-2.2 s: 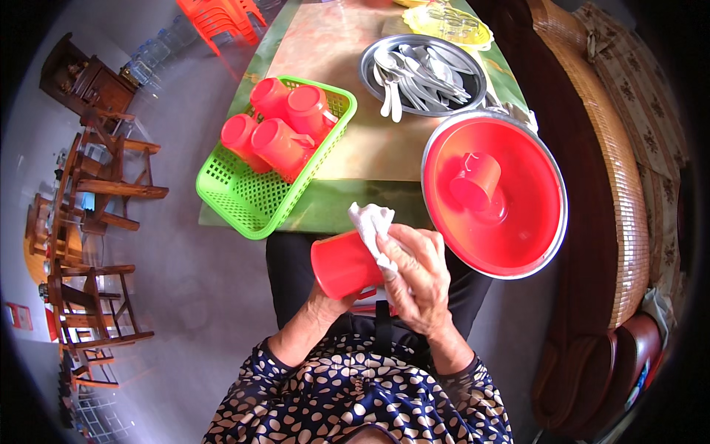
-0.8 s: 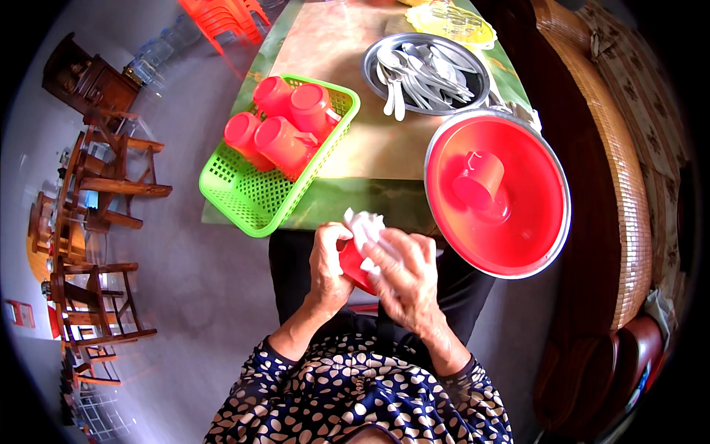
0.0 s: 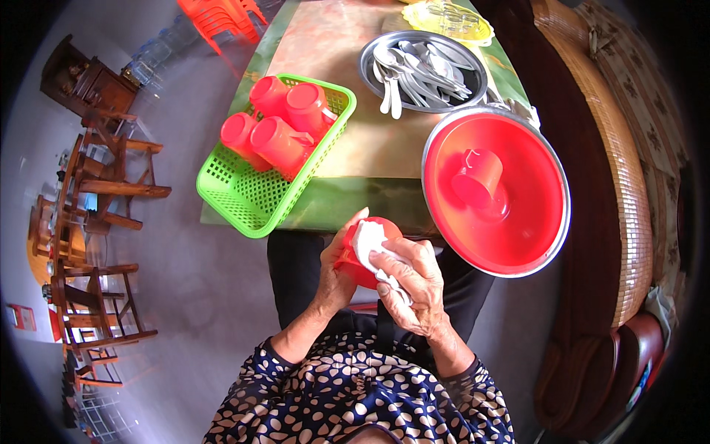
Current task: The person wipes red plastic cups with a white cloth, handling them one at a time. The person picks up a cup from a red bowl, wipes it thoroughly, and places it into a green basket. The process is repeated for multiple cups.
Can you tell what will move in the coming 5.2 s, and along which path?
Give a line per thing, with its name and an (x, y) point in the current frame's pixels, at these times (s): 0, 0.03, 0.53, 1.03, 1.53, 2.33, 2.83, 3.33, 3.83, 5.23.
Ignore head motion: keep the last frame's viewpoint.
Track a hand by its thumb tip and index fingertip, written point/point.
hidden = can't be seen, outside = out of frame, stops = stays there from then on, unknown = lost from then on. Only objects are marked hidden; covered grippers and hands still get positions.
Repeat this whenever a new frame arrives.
red plastic cup: (364, 253) (365, 253) (365, 261) (370, 260) (372, 273) (383, 264) (375, 262) (373, 264) (369, 236) (221, 179)
white cloth: (372, 246) (372, 248) (388, 245) (413, 291) (398, 258) (434, 266) (427, 256) (421, 280) (381, 290) (387, 294)
left hand: (370, 249)/(364, 215) (371, 250)/(365, 215) (373, 255)/(371, 217) (374, 258)/(370, 217) (387, 282)/(368, 220) (388, 286)/(373, 217) (388, 268)/(372, 231) (388, 269)/(373, 236) (362, 237)/(367, 221) (231, 183)/(198, 157)
right hand: (381, 284)/(377, 255) (381, 285)/(376, 258) (385, 279)/(385, 255) (396, 293)/(401, 287) (398, 271)/(394, 258) (414, 266)/(416, 252) (412, 244)/(409, 234) (402, 276)/(416, 254) (380, 278)/(387, 272) (380, 291)/(384, 279)

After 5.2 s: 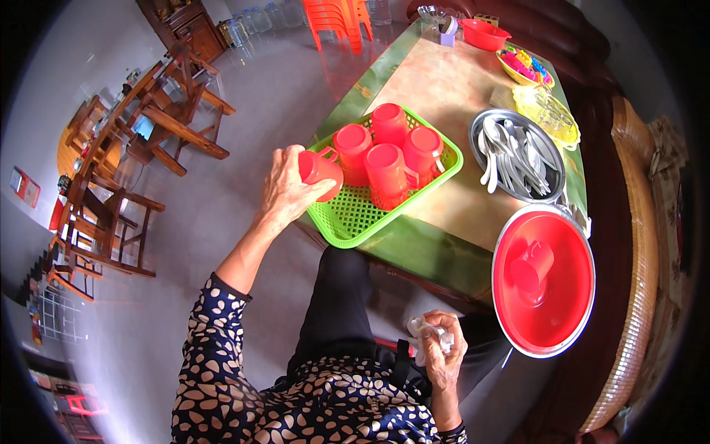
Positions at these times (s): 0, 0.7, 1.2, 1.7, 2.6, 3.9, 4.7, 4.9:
red plastic cup: (319, 175) (333, 186) (336, 187) (343, 183) (336, 185) stops
red plastic cup: (531, 266) (531, 266) (531, 266) (531, 266) (533, 266) (501, 290) (471, 318) (472, 321)
white cloth: (428, 336) (435, 338) (433, 339) (435, 343) (447, 349) (530, 339) (506, 330) (512, 321)
left hand: (327, 183)/(304, 145) (341, 190)/(319, 157) (352, 196)/(324, 158) (357, 195)/(340, 141) (545, 280)/(533, 240) (502, 284)/(509, 266) (477, 330)/(487, 293) (476, 330)/(484, 290)
right hand: (424, 332)/(430, 323) (432, 333)/(436, 325) (429, 334)/(434, 327) (429, 337)/(433, 330) (440, 346)/(447, 338) (522, 336)/(536, 325) (497, 324)/(502, 316) (510, 311)/(510, 299)

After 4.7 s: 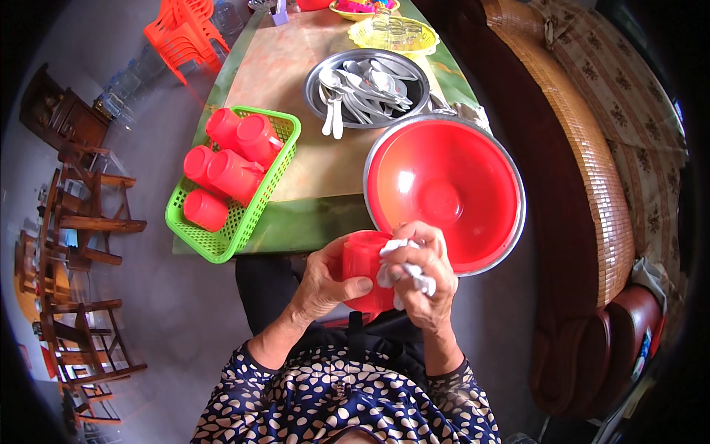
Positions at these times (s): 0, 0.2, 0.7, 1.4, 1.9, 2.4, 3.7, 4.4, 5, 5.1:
red plastic cup: (368, 271) (371, 273) (344, 250) (321, 280) (306, 277) (289, 273) (293, 271) (285, 264) (286, 270) (283, 269)
white cloth: (404, 269) (412, 255) (377, 271) (342, 264) (341, 266) (320, 308) hidden (308, 300) (328, 283) (324, 287)
left hand: (372, 282)/(374, 238) (371, 283)/(371, 236) (333, 250)/(347, 221) (305, 248)/(324, 245) (281, 250)/(307, 248) (270, 252)/(284, 243) (277, 252)/(286, 238) (270, 254)/(271, 235) (302, 279)/(271, 244) (295, 279)/(270, 244)
right hand: (389, 266)/(390, 257) (401, 246)/(397, 233) (364, 279)/(368, 253) (339, 262)/(331, 236) (346, 269)/(343, 251) (326, 314)/(304, 284) (332, 309)/(308, 287) (314, 308)/(303, 287) (319, 265)/(311, 260) (315, 275)/(310, 265)

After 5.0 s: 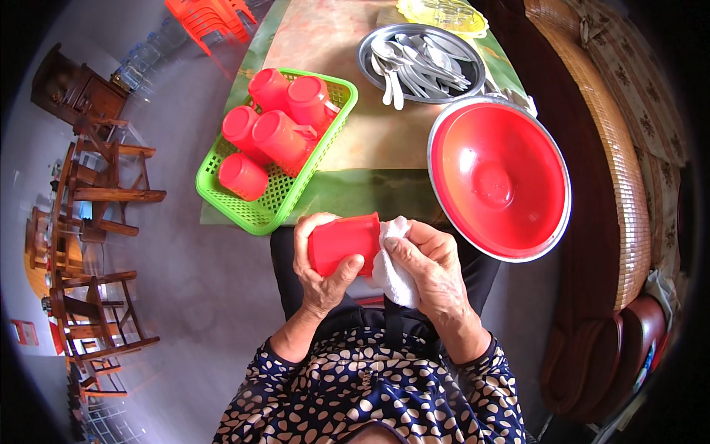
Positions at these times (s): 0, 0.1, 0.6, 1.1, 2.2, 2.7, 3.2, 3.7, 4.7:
red plastic cup: (345, 245) (342, 245) (353, 252) (360, 255) (361, 251) (363, 261) (366, 270) (363, 257) (371, 246)
white cloth: (394, 262) (390, 266) (373, 277) hidden (393, 232) (395, 259) (406, 259) (401, 254) (411, 227)
left hand: (364, 256)/(327, 216) (358, 256)/(326, 216) (330, 224)/(347, 213) (353, 228)/(358, 222) (343, 224)/(358, 219) (361, 240)/(364, 227) (377, 277)/(365, 233) (323, 230)/(354, 221) (364, 262)/(371, 222)
right hand: (388, 242)/(374, 236) (383, 253)/(373, 242) (397, 294)/(380, 275) (387, 283)/(381, 271) (400, 251)/(396, 215) (402, 282)/(383, 248) (409, 257)/(399, 242) (405, 238)/(390, 226) (415, 249)/(415, 222)

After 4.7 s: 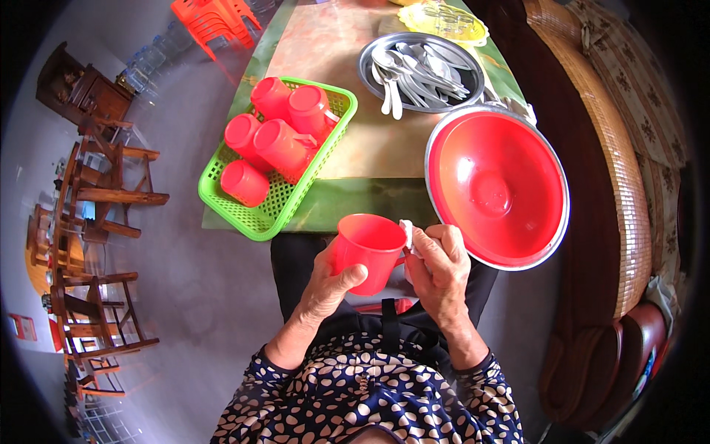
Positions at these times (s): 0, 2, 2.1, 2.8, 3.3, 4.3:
red plastic cup: (367, 253) (369, 252) (369, 252) (360, 252) (372, 277) (357, 248)
white cloth: (407, 235) (388, 263) (392, 259) (376, 251) (370, 266) (380, 245)
left hand: (360, 270)/(368, 230) (355, 251)/(358, 227) (357, 251)/(359, 227) (394, 284)/(354, 225) (385, 294)/(378, 264) (372, 272)/(363, 257)
right hand: (411, 257)/(412, 230) (389, 277)/(385, 254) (391, 274)/(388, 252) (385, 262)/(367, 241) (389, 266)/(368, 254) (376, 223)/(381, 211)

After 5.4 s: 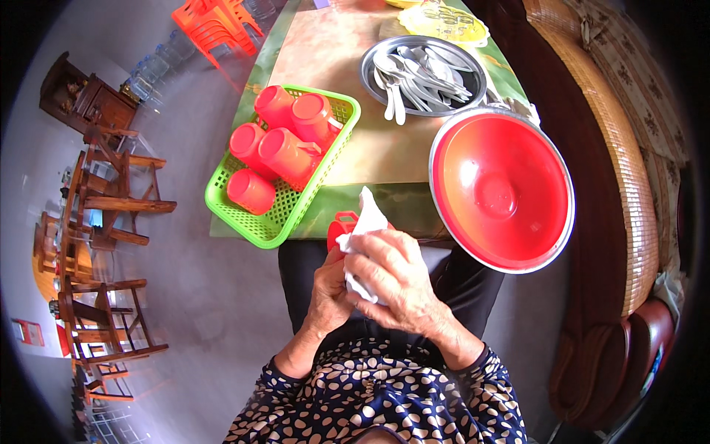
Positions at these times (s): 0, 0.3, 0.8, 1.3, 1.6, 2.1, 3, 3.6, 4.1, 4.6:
red plastic cup: (346, 239) (366, 255) (359, 247) (360, 254) (357, 248) (358, 252) (361, 224) (360, 222) (358, 233) (358, 261)
white cloth: (365, 239) (388, 235) (384, 241) (404, 227) (407, 253) (406, 232) (388, 252) (382, 248) (405, 226) (410, 232)
left hand: (373, 280)/(371, 266) (381, 282)/(377, 265) (360, 261)/(365, 246) (348, 262)/(357, 242) (340, 260)/(350, 238) (341, 265)/(350, 245) (327, 236)/(359, 219) (324, 240)/(355, 222) (322, 241)/(348, 221) (324, 262)/(342, 242)
right hand: (354, 295)/(353, 256) (375, 245)/(378, 214) (373, 267)/(387, 241) (398, 241)/(407, 218) (399, 268)/(406, 242) (405, 245)/(407, 221) (371, 268)/(389, 243) (365, 265)/(390, 233) (393, 234)/(400, 209) (398, 245)/(404, 221)

